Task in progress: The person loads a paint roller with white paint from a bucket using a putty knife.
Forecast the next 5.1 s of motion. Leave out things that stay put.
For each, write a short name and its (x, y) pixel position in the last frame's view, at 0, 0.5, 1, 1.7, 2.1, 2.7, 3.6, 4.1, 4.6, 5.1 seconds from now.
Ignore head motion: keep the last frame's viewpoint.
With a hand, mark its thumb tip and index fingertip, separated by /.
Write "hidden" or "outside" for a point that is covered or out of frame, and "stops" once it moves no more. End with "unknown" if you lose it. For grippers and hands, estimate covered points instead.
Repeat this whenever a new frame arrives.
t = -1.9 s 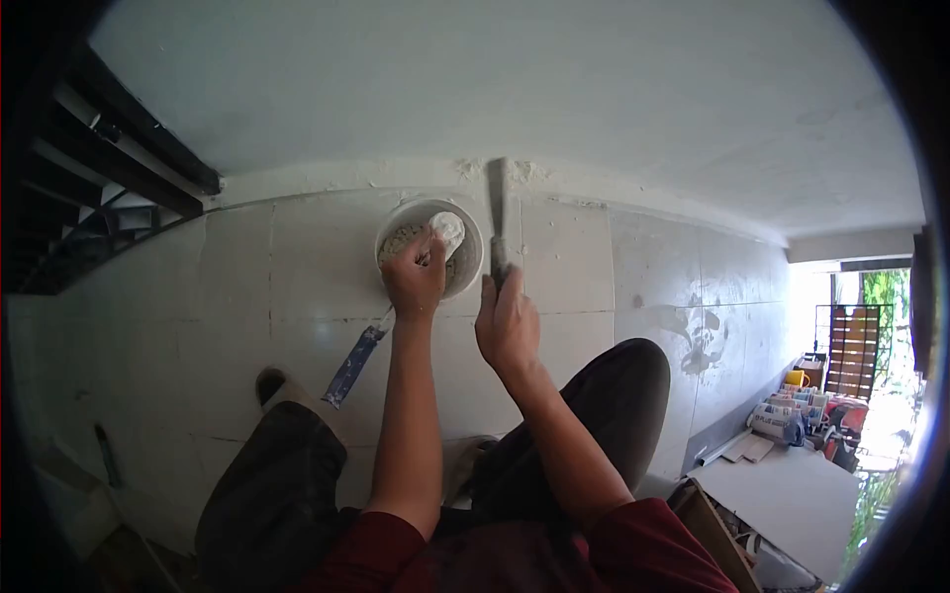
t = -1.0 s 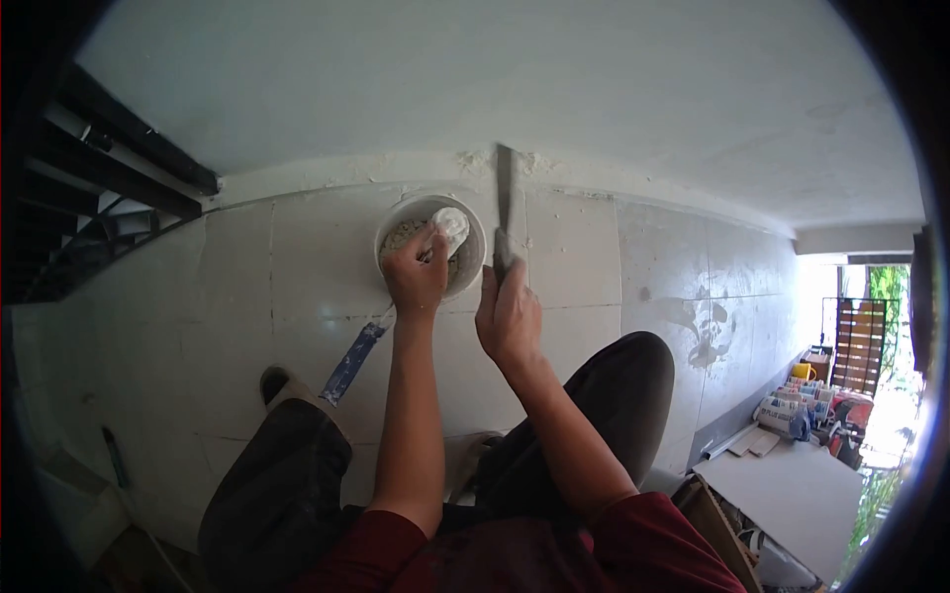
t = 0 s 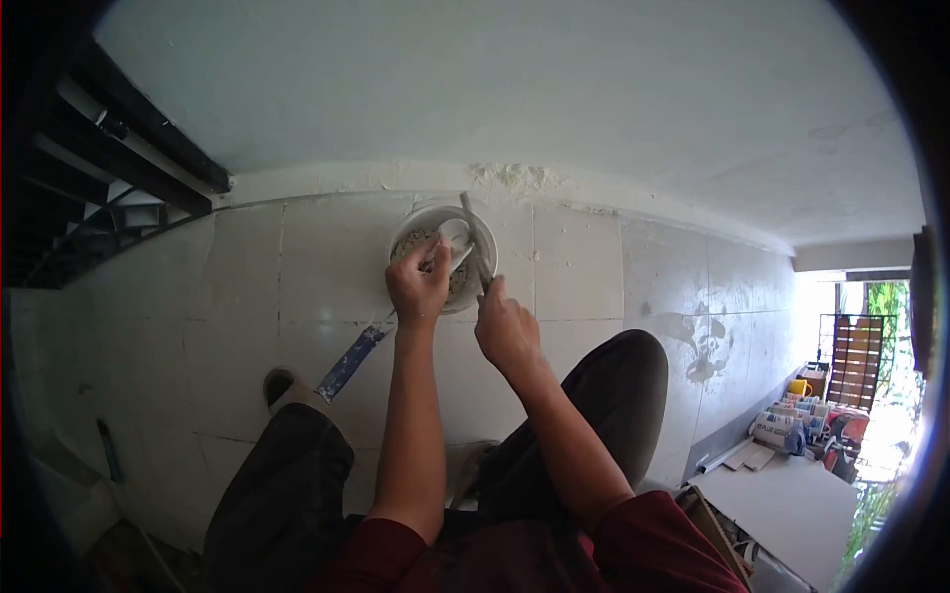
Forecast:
metal putty knife: (478, 246) (505, 231) (484, 235) (561, 234) (488, 272) (503, 282) (503, 279) (496, 268) (486, 265) (502, 252)
left hand: (446, 241)/(436, 235) (443, 240)/(436, 234) (439, 244)/(436, 244) (438, 246)/(433, 242) (435, 242)/(428, 244) (435, 247)/(431, 249) (431, 249)/(430, 265) (432, 249)/(428, 265) (442, 254)/(442, 264) (426, 249)/(427, 259)
right hand: (483, 300)/(497, 287) (489, 280)/(505, 275) (477, 284)/(493, 276) (509, 288)/(514, 288) (490, 321)/(490, 320) (517, 323)/(518, 294) (527, 294)/(506, 295) (520, 286)/(503, 297) (511, 281)/(498, 297) (526, 285)/(526, 264)

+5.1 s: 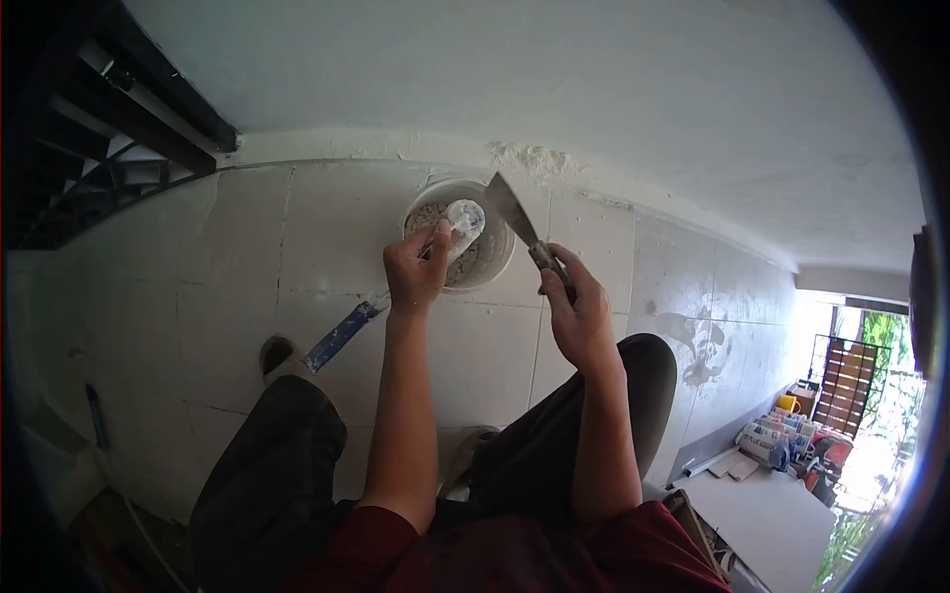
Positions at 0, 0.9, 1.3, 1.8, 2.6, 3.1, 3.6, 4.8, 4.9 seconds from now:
white paint roller with blue handle: (463, 227) (445, 236) (449, 233) (458, 231) (464, 233) (472, 229) (474, 226) (559, 227) (642, 260)
metal putty knife: (527, 234) (481, 241) (481, 240) (522, 205) (488, 220) (509, 213) (494, 213) (615, 207) (639, 198)
left hand: (445, 224)/(444, 235) (427, 219)/(428, 243) (429, 220)/(429, 243) (438, 222)/(426, 247) (448, 224)/(434, 253) (452, 222)/(443, 244) (456, 216)/(443, 241) (457, 199)/(482, 233) (570, 155)/(541, 302)
right hand: (550, 271)/(550, 250) (511, 287)/(499, 242) (495, 263)/(497, 279) (540, 235)/(530, 236) (516, 238)/(515, 248) (518, 238)/(521, 256) (513, 240)/(525, 266) (585, 265)/(592, 271) (585, 263)/(590, 261)

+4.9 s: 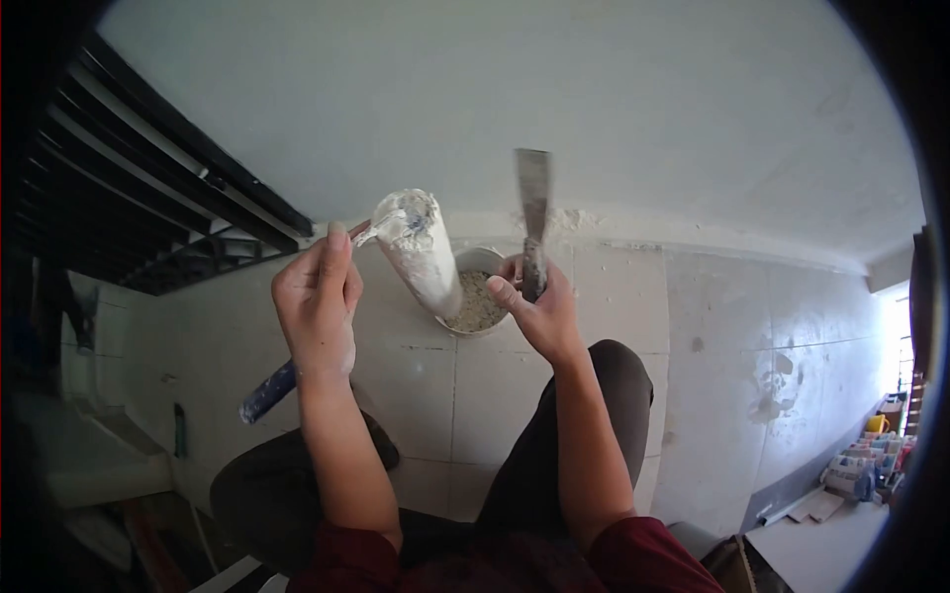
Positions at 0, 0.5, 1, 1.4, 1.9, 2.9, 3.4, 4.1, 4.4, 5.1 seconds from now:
white paint roller with blue handle: (422, 256) (447, 263) (422, 301) (420, 308) (438, 303) (439, 288) (440, 285) stops
metal putty knife: (533, 227) (510, 254) (490, 278) (502, 327) (518, 319) (495, 292) (503, 280) (481, 278) (481, 316) (477, 301)
left hand: (333, 226)/(359, 279) (383, 238)/(400, 225) (421, 326)/(393, 270) (429, 349)/(402, 286) (446, 353)/(416, 293) (442, 300)/(431, 278) (442, 292)/(430, 272) (442, 293)/(433, 270) (440, 293)/(433, 270) (437, 286)/(423, 268)
right hand: (486, 281)/(511, 283) (427, 308)/(484, 286) (416, 338)/(452, 307) (410, 340)/(453, 321) (423, 329)/(468, 321) (470, 317)/(476, 329) (483, 306)/(488, 314) (473, 317)/(488, 317) (474, 333)/(490, 331) (484, 323)/(486, 308)

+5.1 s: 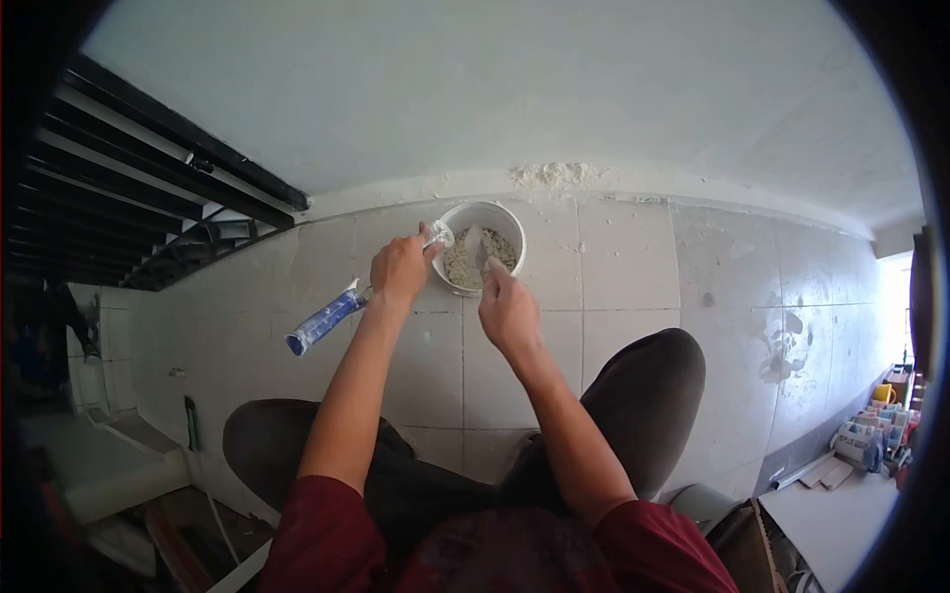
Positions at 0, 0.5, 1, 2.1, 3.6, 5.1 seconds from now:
white paint roller with blue handle: (436, 239) (419, 242) (430, 237) (378, 254) (427, 268) (339, 324)
metal putty knife: (481, 258) (473, 236) (498, 227) (545, 268) (491, 261) (491, 359)
left hand: (438, 245)/(422, 228) (418, 248)/(405, 228) (428, 250)/(416, 224) (437, 234)/(432, 242) (401, 262)/(423, 247) (436, 282)/(417, 219)
right hand: (490, 280)/(491, 265) (485, 259)/(485, 244) (507, 248)/(514, 236) (536, 282)/(559, 284) (415, 296)/(459, 249) (395, 333)/(471, 320)

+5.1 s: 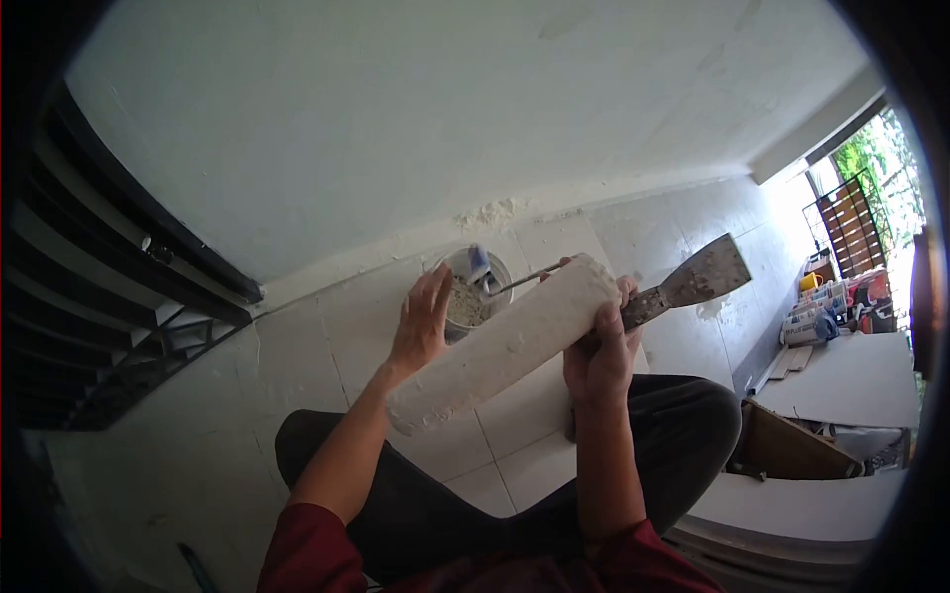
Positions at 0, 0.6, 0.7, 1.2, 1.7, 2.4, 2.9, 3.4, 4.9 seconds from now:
white paint roller with blue handle: (502, 347) (482, 257) (473, 269) (445, 262) (418, 258) (419, 253) (419, 254) (417, 247) (430, 264)
metal putty knife: (663, 295) (599, 293) (570, 300) (524, 286) (525, 282) (499, 304) (536, 267) (519, 273) (524, 270)
left hand: (463, 323)/(449, 267) (466, 349)/(456, 351) (445, 357)/(432, 358) (426, 362)/(408, 367) (406, 343)/(392, 353) (383, 334)/(369, 340) (381, 331)/(366, 339) (397, 311)/(380, 323) (408, 334)/(389, 346)
right hand: (606, 308)/(615, 296) (571, 271)/(552, 275) (546, 279)/(528, 288) (497, 292)/(490, 304) (506, 295)/(495, 303) (489, 319)/(503, 317) (513, 296)/(522, 304) (515, 305)/(523, 316) (510, 305)/(519, 306)

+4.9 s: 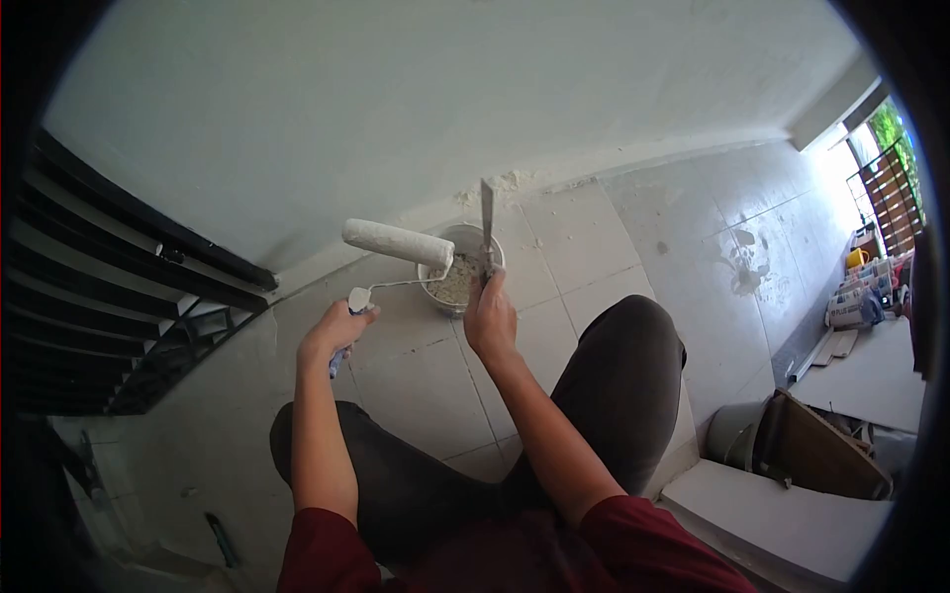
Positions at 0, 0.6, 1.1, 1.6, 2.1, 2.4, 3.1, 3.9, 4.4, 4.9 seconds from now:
white paint roller with blue handle: (398, 243) (403, 244) (401, 244) (404, 241) (394, 266) (385, 275) (396, 252) (396, 239) (402, 235) (389, 249)
metal putty knife: (488, 242) (472, 254) (472, 259) (479, 245) (489, 249) (479, 253) (468, 273) (468, 247) (490, 253) (487, 253)
left hand: (378, 312)/(361, 324) (376, 310)/(360, 325) (378, 311)/(362, 323) (379, 310)/(361, 319) (347, 337)/(334, 347) (349, 339)/(333, 351) (367, 313)/(348, 328) (372, 288)/(353, 315) (375, 280)/(361, 307) (363, 296)/(349, 322)
right hand: (472, 279)/(487, 281) (466, 289)/(480, 290) (465, 295)/(479, 295) (469, 288)/(478, 291) (476, 283)/(490, 287) (471, 289)/(483, 292) (469, 302)/(481, 302) (467, 290)/(480, 290) (478, 289)/(492, 292) (476, 289)/(489, 293)

